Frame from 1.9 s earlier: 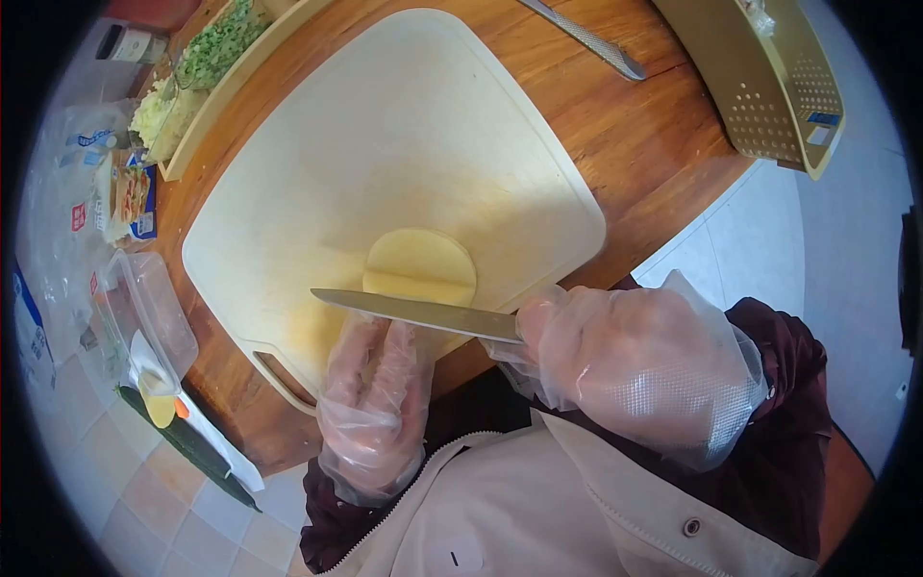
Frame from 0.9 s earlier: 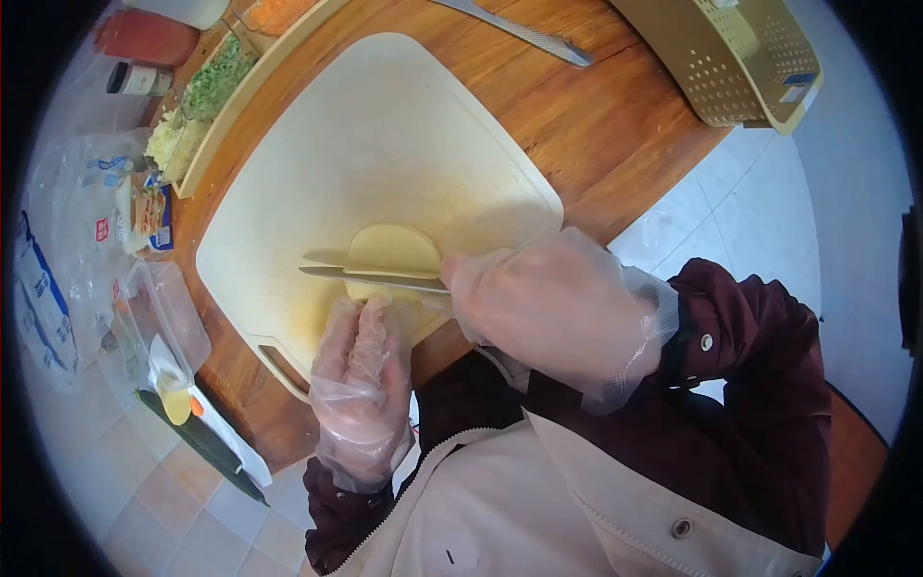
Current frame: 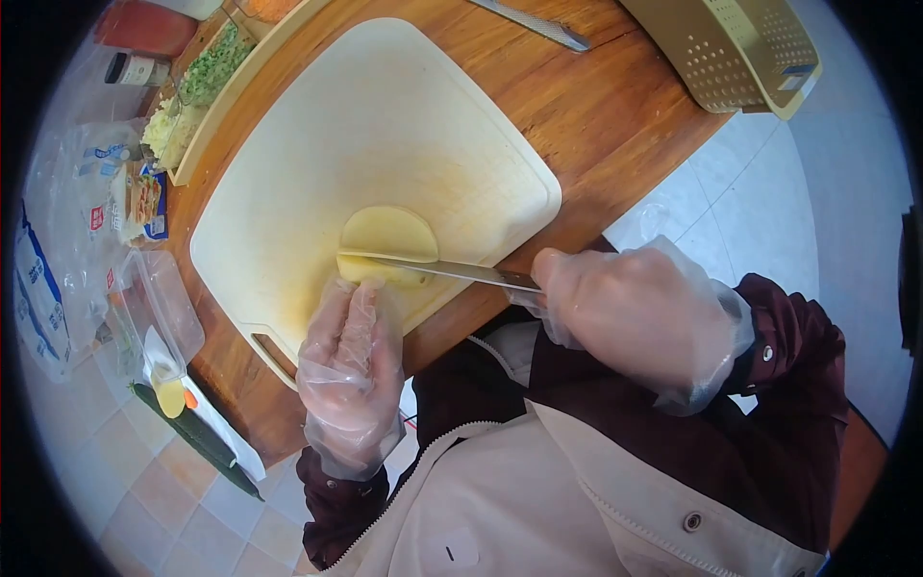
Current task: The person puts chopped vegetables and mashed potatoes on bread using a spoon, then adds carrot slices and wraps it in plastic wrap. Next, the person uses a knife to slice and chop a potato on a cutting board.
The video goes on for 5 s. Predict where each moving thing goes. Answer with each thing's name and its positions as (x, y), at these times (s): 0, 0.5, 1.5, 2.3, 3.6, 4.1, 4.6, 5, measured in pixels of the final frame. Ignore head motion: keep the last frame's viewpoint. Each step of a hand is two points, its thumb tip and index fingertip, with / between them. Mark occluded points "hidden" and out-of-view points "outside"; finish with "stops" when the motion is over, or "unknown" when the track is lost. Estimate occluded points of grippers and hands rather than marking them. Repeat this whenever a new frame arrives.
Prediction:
steel kitchen knife: (490, 276) (448, 268) (530, 255) (422, 279) (424, 280) (420, 270) (484, 279) (520, 277)
right hand: (550, 300)/(575, 288) (532, 297)/(519, 275) (595, 285)/(621, 264) (490, 303)/(518, 281) (489, 293)/(512, 284) (496, 298)/(490, 275) (575, 302)/(585, 293) (597, 300)/(624, 290)

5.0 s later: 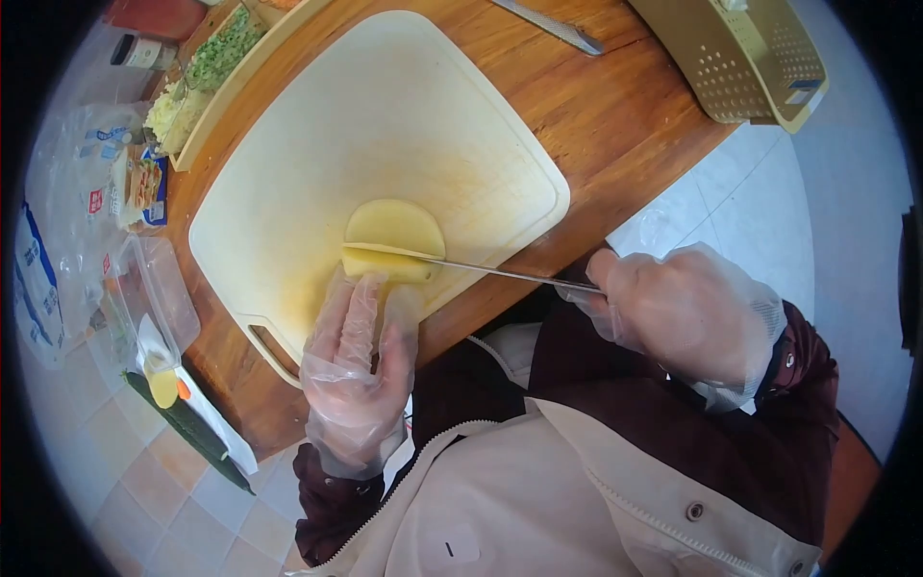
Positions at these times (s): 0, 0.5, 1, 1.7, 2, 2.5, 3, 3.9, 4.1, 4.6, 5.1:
steel kitchen knife: (526, 277) (546, 266) (531, 270) (488, 260) (485, 257) (440, 277) (436, 277) (434, 281) (427, 282) (430, 280) (431, 274)
right hand: (603, 302)/(629, 294) (604, 293)/(626, 275) (588, 297)/(617, 280) (536, 283)/(574, 273) (535, 282)/(567, 265) (500, 308)/(530, 285) (499, 313)/(534, 289) (513, 305)/(524, 291) (504, 318)/(500, 279) (508, 306)/(523, 294) (505, 314)/(522, 294)

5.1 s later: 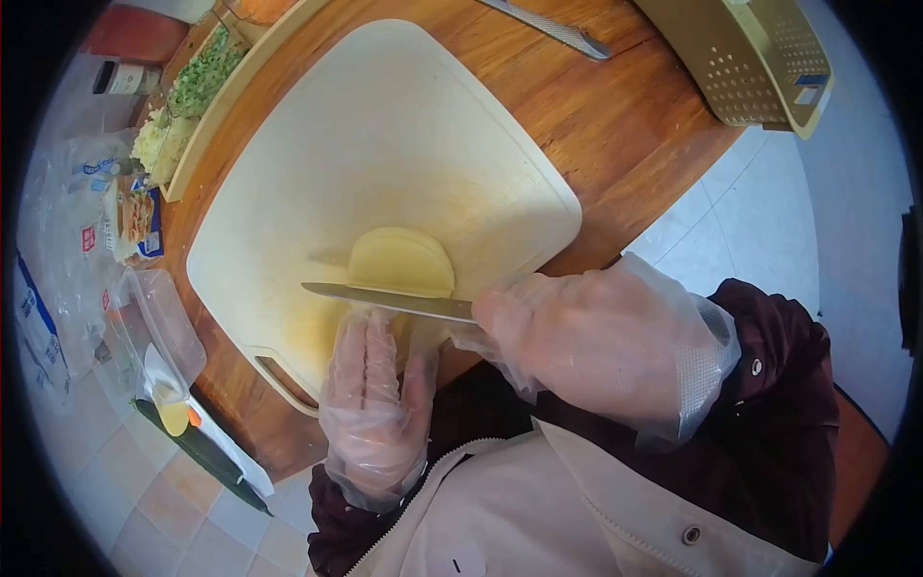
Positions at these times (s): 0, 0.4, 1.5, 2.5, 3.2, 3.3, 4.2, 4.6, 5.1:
steel kitchen knife: (440, 307) (453, 299) (482, 300) (419, 304) (415, 304) (413, 305) (411, 308) (425, 308) (452, 309)
left hand: (407, 363)/(380, 306) (409, 359)/(381, 305) (409, 345)/(359, 276) (394, 365)/(369, 325) (390, 363)/(364, 319) (389, 362)/(362, 317) (393, 362)/(361, 315) (392, 362)/(360, 310) (398, 363)/(368, 313)
right hand: (519, 345)/(536, 324) (535, 331)/(539, 315) (547, 328)/(557, 311) (510, 340)/(506, 300) (494, 342)/(504, 310) (493, 343)/(504, 311) (497, 348)/(499, 321) (506, 342)/(511, 325) (514, 338)/(528, 322)

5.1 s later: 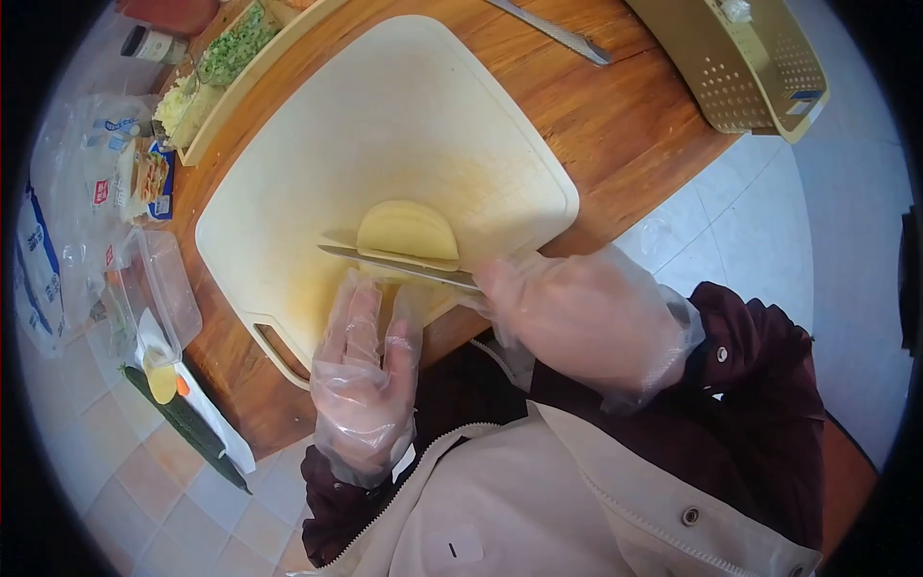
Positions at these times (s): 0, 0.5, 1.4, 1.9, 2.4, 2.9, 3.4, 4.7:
steel kitchen knife: (450, 278) (487, 278) (469, 266) (456, 259) (484, 255) (484, 252) (495, 262) (401, 275)
left hand: (394, 332)/(369, 280) (397, 333)/(366, 281) (392, 334)/(365, 280) (390, 332)/(365, 277) (399, 333)/(360, 279) (429, 293)/(370, 226) (414, 329)/(372, 292) (400, 324)/(380, 289)
right hand: (508, 311)/(522, 296) (562, 307)/(571, 296) (572, 315)/(557, 295) (560, 304)/(484, 241) (560, 263)/(519, 230) (569, 261)/(518, 232) (599, 287)/(537, 241) (534, 325)/(438, 276)

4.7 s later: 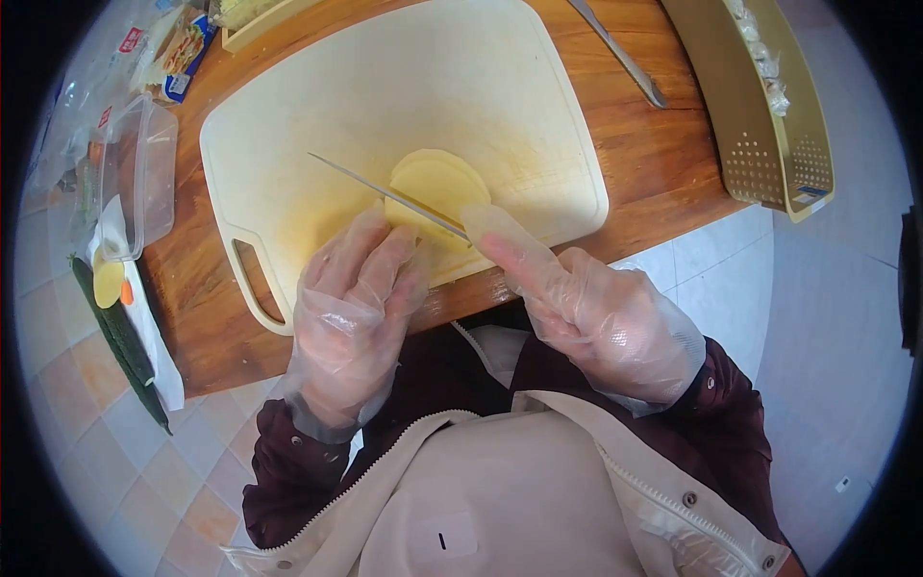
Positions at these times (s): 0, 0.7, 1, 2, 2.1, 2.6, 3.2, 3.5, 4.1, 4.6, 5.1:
steel kitchen knife: (440, 224) (443, 227) (466, 231) (424, 215) (425, 215) (429, 205) (432, 220) (433, 223) (439, 226) (451, 229) (465, 226)
right hand: (550, 312)/(490, 231) (562, 313)/(494, 238) (561, 309)/(506, 239) (542, 303)/(475, 225) (545, 304)/(476, 228) (546, 308)/(487, 222) (551, 303)/(488, 236) (558, 292)/(486, 234) (549, 296)/(484, 236) (524, 300)/(488, 230) (542, 312)/(500, 226)

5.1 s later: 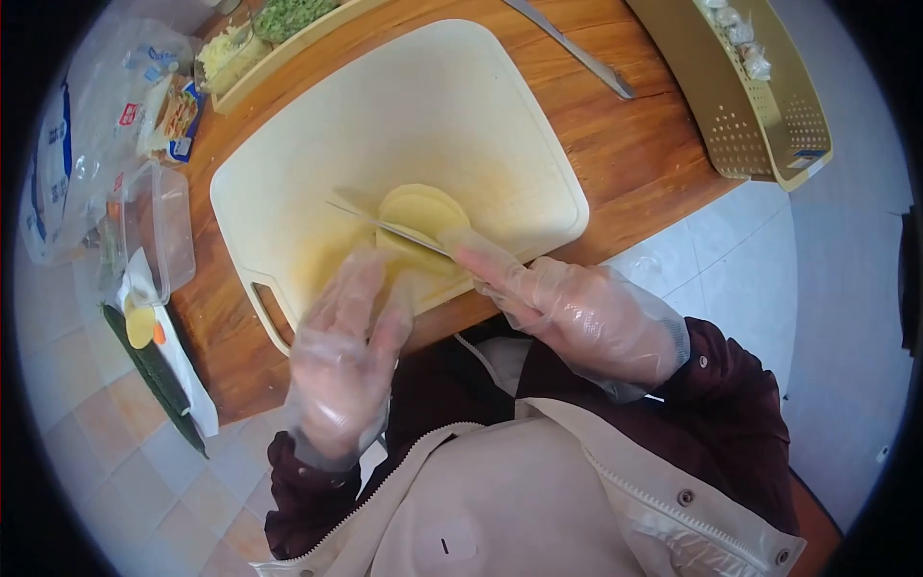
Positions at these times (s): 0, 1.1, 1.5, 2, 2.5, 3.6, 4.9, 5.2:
steel kitchen knife: (440, 250) (483, 242) (433, 249) (435, 254) (436, 257) (438, 255) (436, 257) (455, 261)
peeled potato chunk: (414, 254) (429, 236) (407, 256) (420, 253) stops
left hand: (393, 318)/(376, 265) (412, 268)/(393, 207) (371, 305)/(370, 276) (366, 267)/(362, 249) (364, 265)/(361, 256) (376, 266)/(368, 261) stops
right hand: (525, 320)/(470, 245) (552, 299)/(501, 231) (539, 317)/(474, 246) (516, 319)/(483, 256) (512, 317)/(473, 256) (514, 317)/(473, 260) (519, 315)/(462, 252) (544, 317)/(485, 249)

